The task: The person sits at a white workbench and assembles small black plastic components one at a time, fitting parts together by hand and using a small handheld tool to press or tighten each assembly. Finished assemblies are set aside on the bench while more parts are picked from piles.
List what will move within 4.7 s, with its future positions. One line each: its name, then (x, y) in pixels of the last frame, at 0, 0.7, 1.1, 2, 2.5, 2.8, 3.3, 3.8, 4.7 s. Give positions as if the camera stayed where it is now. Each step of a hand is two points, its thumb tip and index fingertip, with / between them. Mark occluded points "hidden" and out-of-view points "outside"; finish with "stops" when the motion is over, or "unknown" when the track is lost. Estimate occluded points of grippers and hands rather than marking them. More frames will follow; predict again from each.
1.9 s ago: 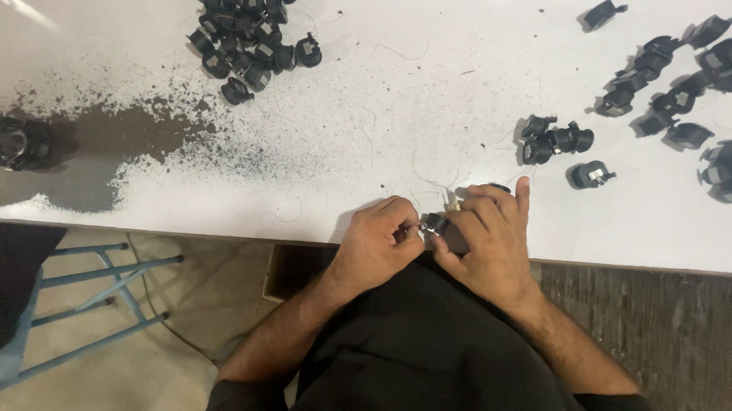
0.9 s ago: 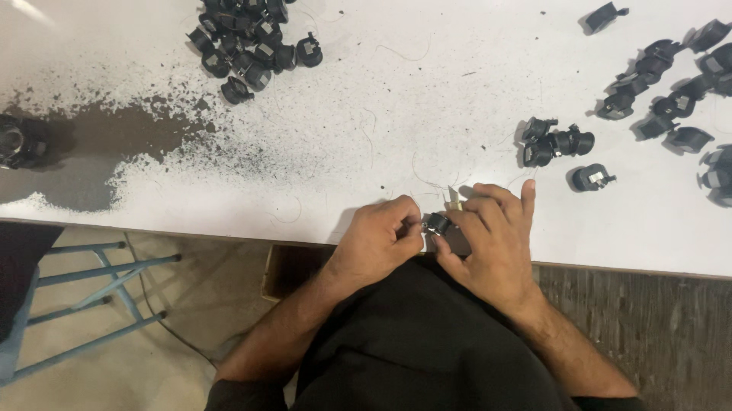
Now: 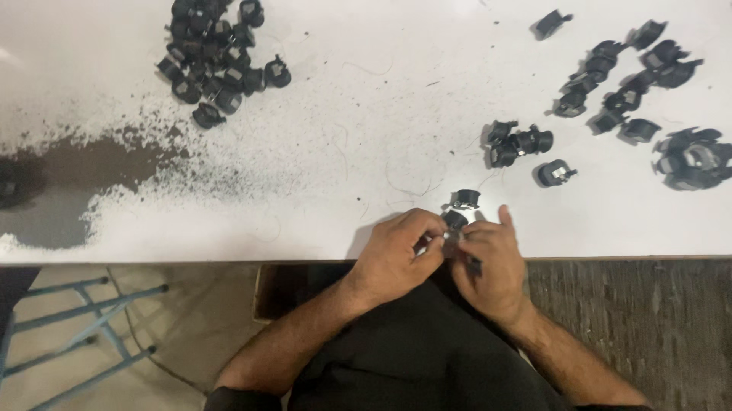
small blade tool with pale yellow handle: hidden (677, 174) (584, 207) hidden hidden hidden (427, 107) (328, 318) (464, 91)
black stator ring with metal hub: (693, 159) (681, 172) (592, 190) (377, 182) (190, 171) (34, 219) outside outside outside
black stator ring with metal hub: (6, 183) (6, 183) (6, 183) (6, 183) (6, 183) (6, 183) (6, 183) (85, 165) (197, 146)
loose group of small black plastic bobbins: (623, 82) (629, 77) (731, 27) hidden hidden hidden hidden hidden hidden
left hand: (437, 241)/(432, 228) (619, 149)/(636, 62) (552, 226)/(584, 160) (395, 220)/(366, 192) (241, 182)/(211, 187) (68, 205)/(36, 230) outside (133, 164)/(62, 129) outside
right hand: (456, 250)/(464, 242) (668, 186)/(684, 192) (593, 214)/(599, 212) outside unknown

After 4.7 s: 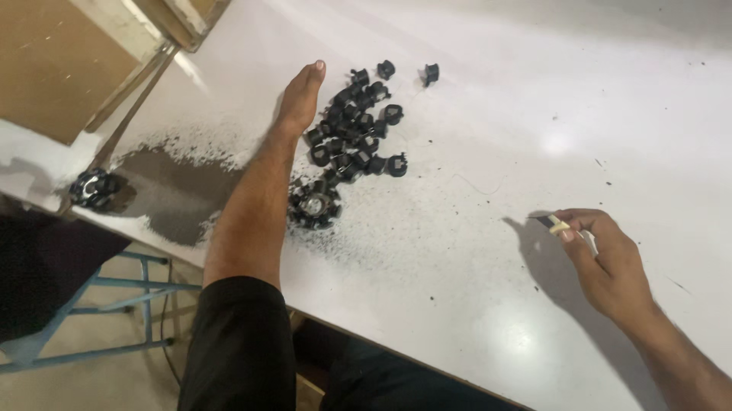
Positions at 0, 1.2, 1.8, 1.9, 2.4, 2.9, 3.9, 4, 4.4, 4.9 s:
small blade tool with pale yellow handle: (556, 225) (571, 244) (560, 235) (509, 270) (521, 324) (487, 318) (484, 350) stops
black stator ring with metal hub: (312, 204) (312, 204) (326, 197) (348, 211) (462, 319) (456, 326) (467, 329) stops
heap of small black plastic bobbins: (355, 128) (434, 121) (459, 148) stops
left hand: (326, 52)/(326, 55) (433, 190)/(408, 111) (353, 203)/(308, 165) (376, 224)/(346, 174) (471, 350)/(460, 296) (417, 324)/(411, 308) (457, 331)/(454, 317) (458, 331)/(456, 318) (460, 337)/(460, 327) (460, 328)/(458, 319)
right hand: (569, 229)/(569, 230) (583, 253)/(580, 249) (565, 249)/(560, 248) (523, 272)/(521, 268) (513, 334)/(531, 325) (478, 320)/(493, 315) (475, 349)/(490, 342) (476, 349)/(488, 341) (473, 346)/(481, 339) (477, 347)/(487, 338)

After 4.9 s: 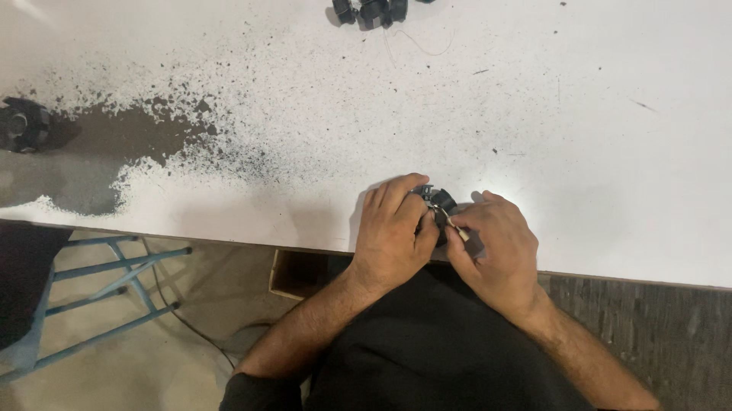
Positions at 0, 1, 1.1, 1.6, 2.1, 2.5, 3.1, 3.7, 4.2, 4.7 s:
small blade tool with pale yellow handle: (456, 227) (461, 217) (460, 216) (457, 220) (448, 228) (446, 233) (455, 233) (548, 191) (615, 159) (630, 138)
black stator ring with metal hub: (22, 124) (22, 124) (22, 124) (22, 124) (22, 124) (22, 124) (22, 124) (22, 124) (30, 114) (191, 104)
black stator ring with metal hub: (433, 212) (433, 214) (433, 214) (428, 217) (433, 222) (431, 223) (437, 223) (448, 214) (585, 166) (599, 150)
left hand: (430, 216)/(426, 207) (422, 209)/(415, 199) (419, 211)/(414, 198) (412, 216)/(415, 207) (415, 218)/(413, 205) (412, 226)/(410, 217) (417, 222)/(415, 215) (441, 222)/(436, 211) (68, 88)/outside (227, 136)/(164, 48)
right hand: (449, 229)/(456, 217) (451, 216)/(460, 209) (451, 217)/(458, 211) (446, 220)/(453, 210) (439, 230)/(446, 222) (436, 234)/(441, 225) (444, 233)/(452, 225) (458, 221)/(463, 213) (607, 173)/(622, 166) (623, 148)/(634, 145)

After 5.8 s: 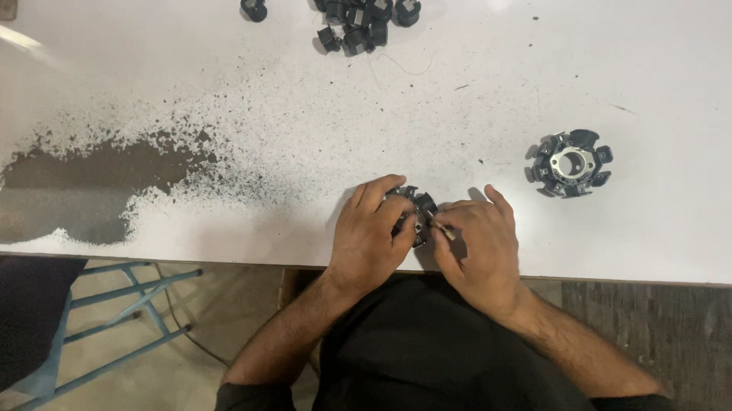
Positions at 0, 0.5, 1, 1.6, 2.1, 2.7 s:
small blade tool with pale yellow handle: (444, 229) (445, 232) (446, 230) (449, 228) (457, 218) (448, 234)
left hand: (412, 221)/(406, 210) (411, 222)/(409, 212) (418, 217)/(412, 213) (414, 214)/(408, 206) (409, 208)/(410, 194) (408, 221)/(407, 204)
right hand: (437, 234)/(441, 220) (437, 236)/(440, 220) (439, 232)/(441, 219) (444, 230)/(444, 219) (446, 219)/(451, 208) (437, 235)/(441, 224)

